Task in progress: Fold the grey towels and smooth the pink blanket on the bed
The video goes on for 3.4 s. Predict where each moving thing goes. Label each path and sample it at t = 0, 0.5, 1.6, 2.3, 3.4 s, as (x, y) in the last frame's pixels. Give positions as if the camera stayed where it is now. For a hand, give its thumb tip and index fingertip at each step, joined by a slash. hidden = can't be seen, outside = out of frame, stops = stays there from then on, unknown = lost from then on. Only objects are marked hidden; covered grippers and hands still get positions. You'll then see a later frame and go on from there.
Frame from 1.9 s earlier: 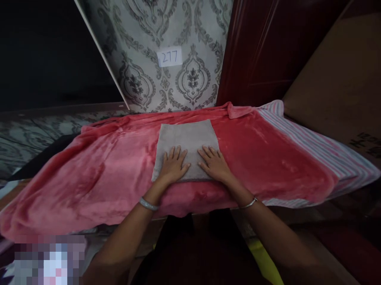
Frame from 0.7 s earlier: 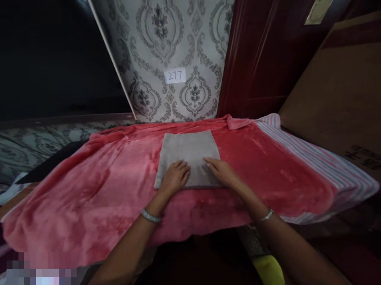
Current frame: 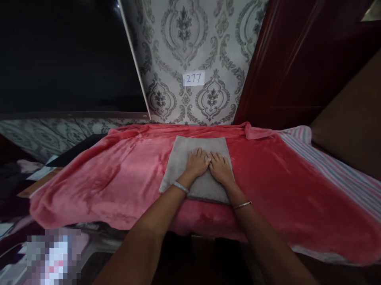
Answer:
left hand: (210, 158)/(206, 150) (199, 164)/(192, 154) (197, 150)/(193, 143) (196, 173)/(195, 159) (170, 187)/(167, 174)
right hand: (210, 161)/(207, 154) (209, 163)/(207, 154) (204, 152)/(205, 146) (202, 160)/(200, 153) (230, 177)/(235, 164)

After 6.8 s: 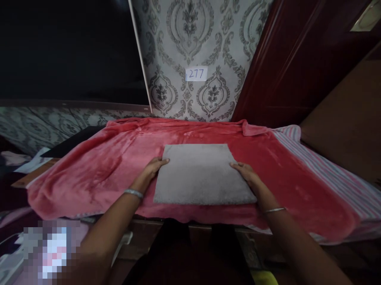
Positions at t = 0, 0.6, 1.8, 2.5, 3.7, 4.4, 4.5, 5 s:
right hand: (229, 161)/(231, 164) (216, 154)/(218, 144) (210, 150)/(210, 143) (211, 152)/(210, 146) (216, 165)/(214, 156) (224, 164)/(228, 153) (228, 164)/(233, 154) (229, 160)/(228, 164)

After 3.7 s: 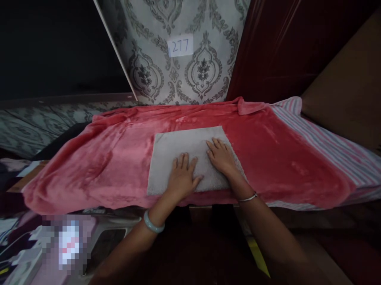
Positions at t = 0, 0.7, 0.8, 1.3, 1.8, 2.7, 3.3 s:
folded grey towel: (193, 158) (191, 159) (192, 158) (192, 158) (191, 159) (189, 158) (207, 158)
left hand: (201, 175)/(195, 158) (155, 154)/(151, 147) (157, 152)/(151, 146) (161, 149)/(161, 151) (159, 150)/(161, 152) unknown
right hand: (209, 150)/(206, 141) (218, 148)/(222, 136) (222, 147)/(227, 136) (222, 143)/(222, 147) (221, 142)/(223, 147) (219, 138)/(220, 141) (243, 136)/(242, 133)

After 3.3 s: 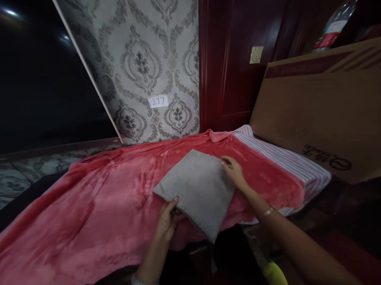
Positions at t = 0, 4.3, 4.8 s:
folded grey towel: (198, 188) (171, 191) (168, 192)
left hand: (181, 198)/(179, 197) (138, 196)/(142, 194) unknown
right hand: (221, 161)/(220, 159) (195, 188)/(193, 184) (192, 189)/(190, 185)

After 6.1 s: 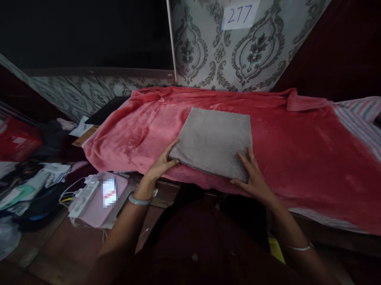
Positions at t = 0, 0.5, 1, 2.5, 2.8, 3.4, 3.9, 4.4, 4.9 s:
left hand: (180, 162)/(177, 140) (188, 163)/(182, 157) (186, 158)/(184, 159) (163, 154)/(163, 149) (211, 159)/(208, 143) (212, 162)/(211, 148) (212, 162)/(212, 148) (209, 154)/(210, 146) (216, 135)/(221, 127)
right hand: (228, 179)/(237, 152) (233, 174)/(237, 155) (242, 179)/(238, 157) (246, 177)/(240, 163) (220, 160)/(216, 146) (220, 159)/(217, 146) (225, 145)/(224, 133) (220, 168)/(212, 155) (206, 164)/(201, 149)

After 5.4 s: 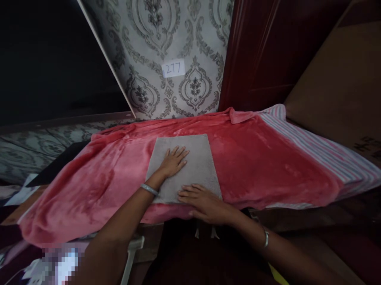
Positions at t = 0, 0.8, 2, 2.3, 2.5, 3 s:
left hand: (185, 161)/(189, 152) (195, 154)/(197, 146) (183, 191)/(175, 174) (169, 196)/(166, 183) (161, 187)/(158, 174) (160, 196)/(153, 184)
right hand: (187, 211)/(177, 197) (195, 211)/(184, 194) (176, 167)/(171, 159) (175, 165)/(171, 157) (161, 161)/(157, 153) (157, 169)/(154, 161)

